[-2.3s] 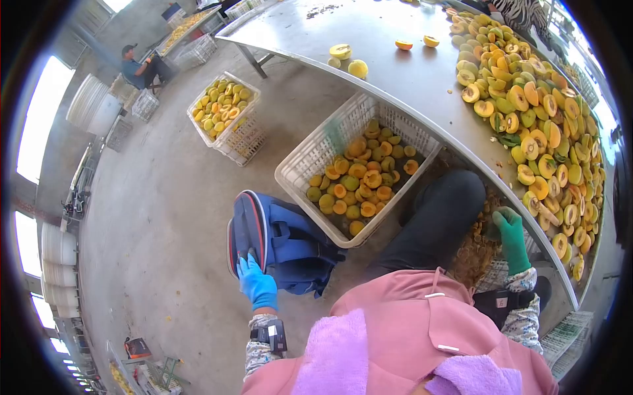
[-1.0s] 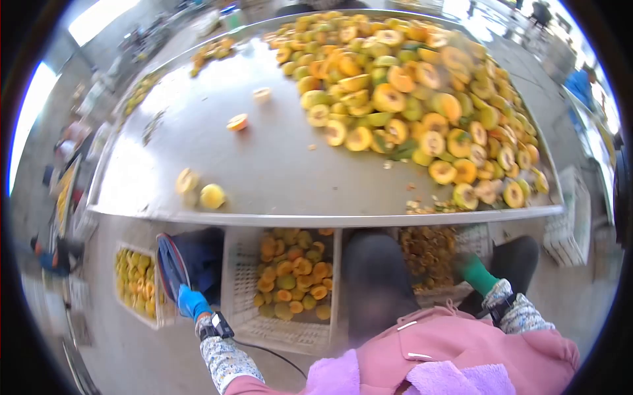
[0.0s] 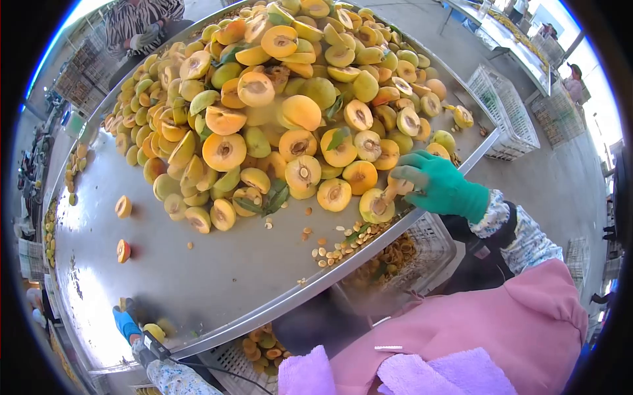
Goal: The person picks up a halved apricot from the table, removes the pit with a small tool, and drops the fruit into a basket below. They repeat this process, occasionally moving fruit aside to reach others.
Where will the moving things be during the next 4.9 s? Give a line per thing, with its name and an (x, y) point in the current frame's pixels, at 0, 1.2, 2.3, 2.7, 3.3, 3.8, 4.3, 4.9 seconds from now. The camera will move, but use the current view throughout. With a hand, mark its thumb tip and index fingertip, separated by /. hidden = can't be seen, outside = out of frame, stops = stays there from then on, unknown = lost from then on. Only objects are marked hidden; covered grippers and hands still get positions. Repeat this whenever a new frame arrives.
wooden-handled pitting tool: (398, 188) (413, 236) (389, 258) (383, 260) (368, 267) (366, 262) (360, 263) (365, 268)
large orange apricot half: (125, 304) (424, 263) (407, 271) (403, 277) (392, 281) (379, 274) (376, 281) (387, 275)
left hand: (128, 302)/(118, 309) (427, 266)/(405, 245) (408, 263)/(400, 251) (401, 272)/(392, 255) (372, 289)/(377, 261) (371, 271)/(363, 259) (352, 283)/(361, 261) (375, 274)/(373, 259)
right hand: (411, 192)/(402, 175) (459, 261)/(447, 252) (423, 279)/(430, 262) (416, 283)/(428, 268) (401, 290)/(413, 276) (402, 286)/(416, 270) (394, 286)/(405, 268) (393, 300)/(393, 295)

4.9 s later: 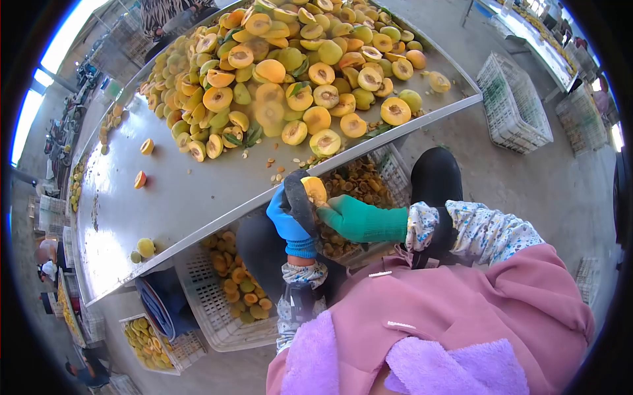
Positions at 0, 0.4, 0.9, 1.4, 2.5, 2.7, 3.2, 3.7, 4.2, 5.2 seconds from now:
wooden-handled pitting tool: (320, 204) (312, 209) (311, 208) (361, 205) (377, 189) (376, 176) (353, 180) (354, 182) (345, 191) (328, 177)
large orange apricot half: (314, 192) (312, 195) (310, 189) (350, 177) hidden hidden hidden hidden hidden hidden
yellow-green apricot half: (324, 143) (324, 143) (324, 143) (324, 143) (326, 136) (324, 147) (333, 170) (336, 174) (339, 177) (302, 157)
left hand: (293, 180)/(302, 175) (285, 181)/(303, 178) (276, 172)/(299, 172) (327, 149)/(340, 159) (333, 137)/(318, 131) (332, 139)/(320, 127) (294, 159)/(328, 148) (300, 165)/(325, 152) (312, 159)/(330, 159) (301, 145)/(299, 139)
right hand: (321, 220)/(327, 221) (317, 211)/(333, 230) (309, 204)/(319, 229) (367, 200)/(364, 225) (382, 193)/(380, 203) (380, 188)/(379, 192) (359, 196)/(374, 184) (361, 200)/(378, 186) (352, 206)/(362, 193) (332, 192)/(341, 179)

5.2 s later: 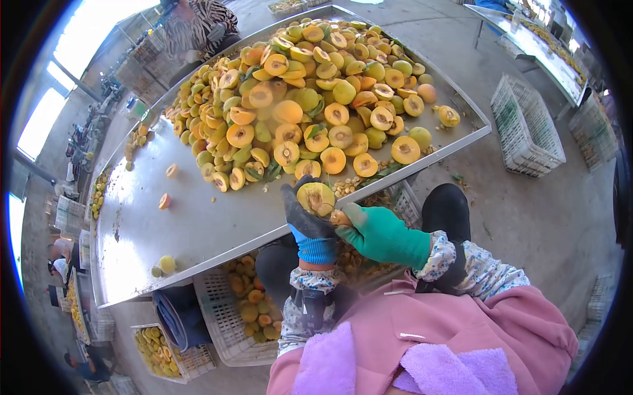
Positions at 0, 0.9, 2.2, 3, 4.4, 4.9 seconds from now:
wooden-handled pitting tool: (337, 217) (316, 211) (325, 231) (373, 226) (396, 232) (392, 239)
yellow-green apricot half: (315, 198) (303, 207) (313, 212) (312, 221) hidden hidden
left hand: (314, 188)/(313, 181) (301, 197)/(299, 191) (294, 193)/(316, 196) (310, 209)/(307, 196) unknown
right hand: (341, 231)/(349, 219) (317, 220)/(334, 212) (315, 217)/(332, 244) (374, 228)/(384, 236) (396, 235)/(396, 246) (391, 254)/(391, 255)

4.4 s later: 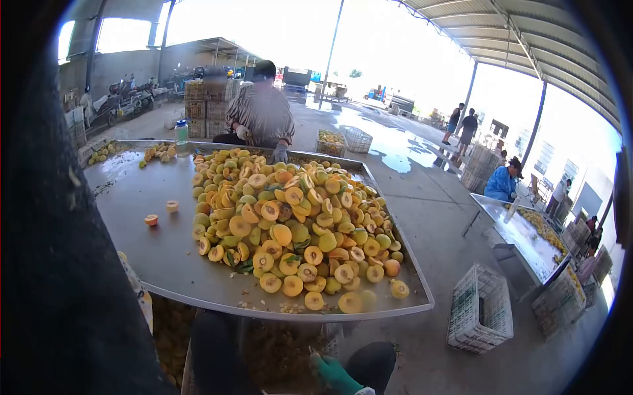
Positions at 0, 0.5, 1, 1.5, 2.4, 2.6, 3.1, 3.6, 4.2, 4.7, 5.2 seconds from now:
wooden-handled pitting tool: (315, 355) (309, 358) (306, 355) (299, 306) (286, 328) (280, 330) (274, 331) (269, 341) (307, 351) (304, 356) (340, 344)
yellow-orange apricot half: (270, 282) (270, 282) (270, 280) (282, 304) (275, 317) (274, 319) (270, 319) (271, 324) hidden hidden hidden
right hand: (314, 357)/(311, 366) (304, 367)/(304, 369) (301, 361)/(304, 362) (292, 313)/(296, 308) (287, 332)/(294, 337) (280, 333)/(290, 337) (271, 335)/(281, 339) (275, 333)/(271, 351) (309, 348)/(304, 361) (304, 354)/(298, 363) (333, 340)/(322, 346)

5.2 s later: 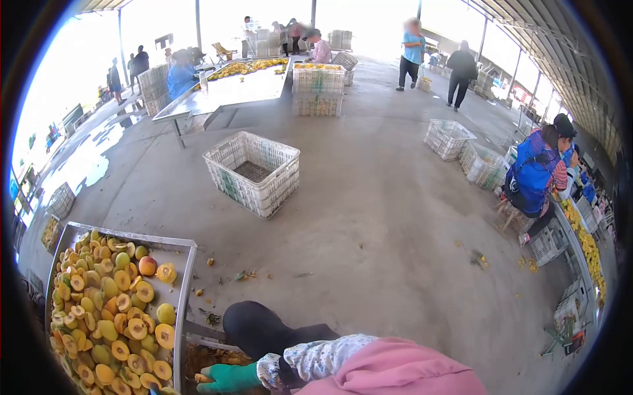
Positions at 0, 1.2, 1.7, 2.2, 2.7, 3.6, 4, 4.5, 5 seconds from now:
wooden-handled pitting tool: (202, 378) outside outside outside outside outside (222, 385) outside outside
left hand: outside/(165, 393) outside outside stops
right hand: (193, 388)/(205, 392) outside outside outside outside outside (219, 386)/(230, 387) outside outside

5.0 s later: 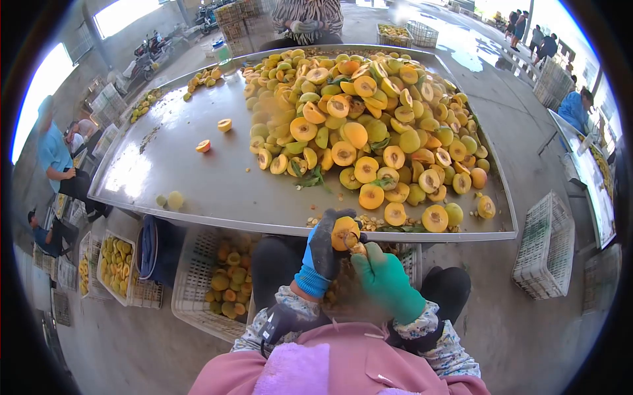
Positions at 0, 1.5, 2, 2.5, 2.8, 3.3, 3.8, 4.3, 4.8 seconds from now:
wooden-handled pitting tool: (357, 248) (377, 274) (370, 274) (375, 266) (390, 249) (385, 250) (364, 262) (350, 263) (356, 279)
orange apricot half with dark pit: hidden hidden hidden (325, 226) (363, 248) (363, 259) (346, 252) (345, 252) (354, 256)
left hand: (341, 222)/(351, 216) (270, 194)/(258, 181) (304, 172)/(300, 166) (311, 208)/(335, 203) (351, 235)/(369, 227) (360, 242)/(368, 231) (356, 243)/(350, 232) (331, 228)/(352, 239) (341, 226)/(365, 246)
right hand: (357, 257)/(365, 258) (379, 273)/(376, 287) (371, 274)/(371, 286) (376, 272)/(371, 279) (377, 257)/(378, 253) (372, 261)/(366, 256) (361, 269)/(370, 266) (349, 271)/(360, 269) (354, 270)/(349, 287)

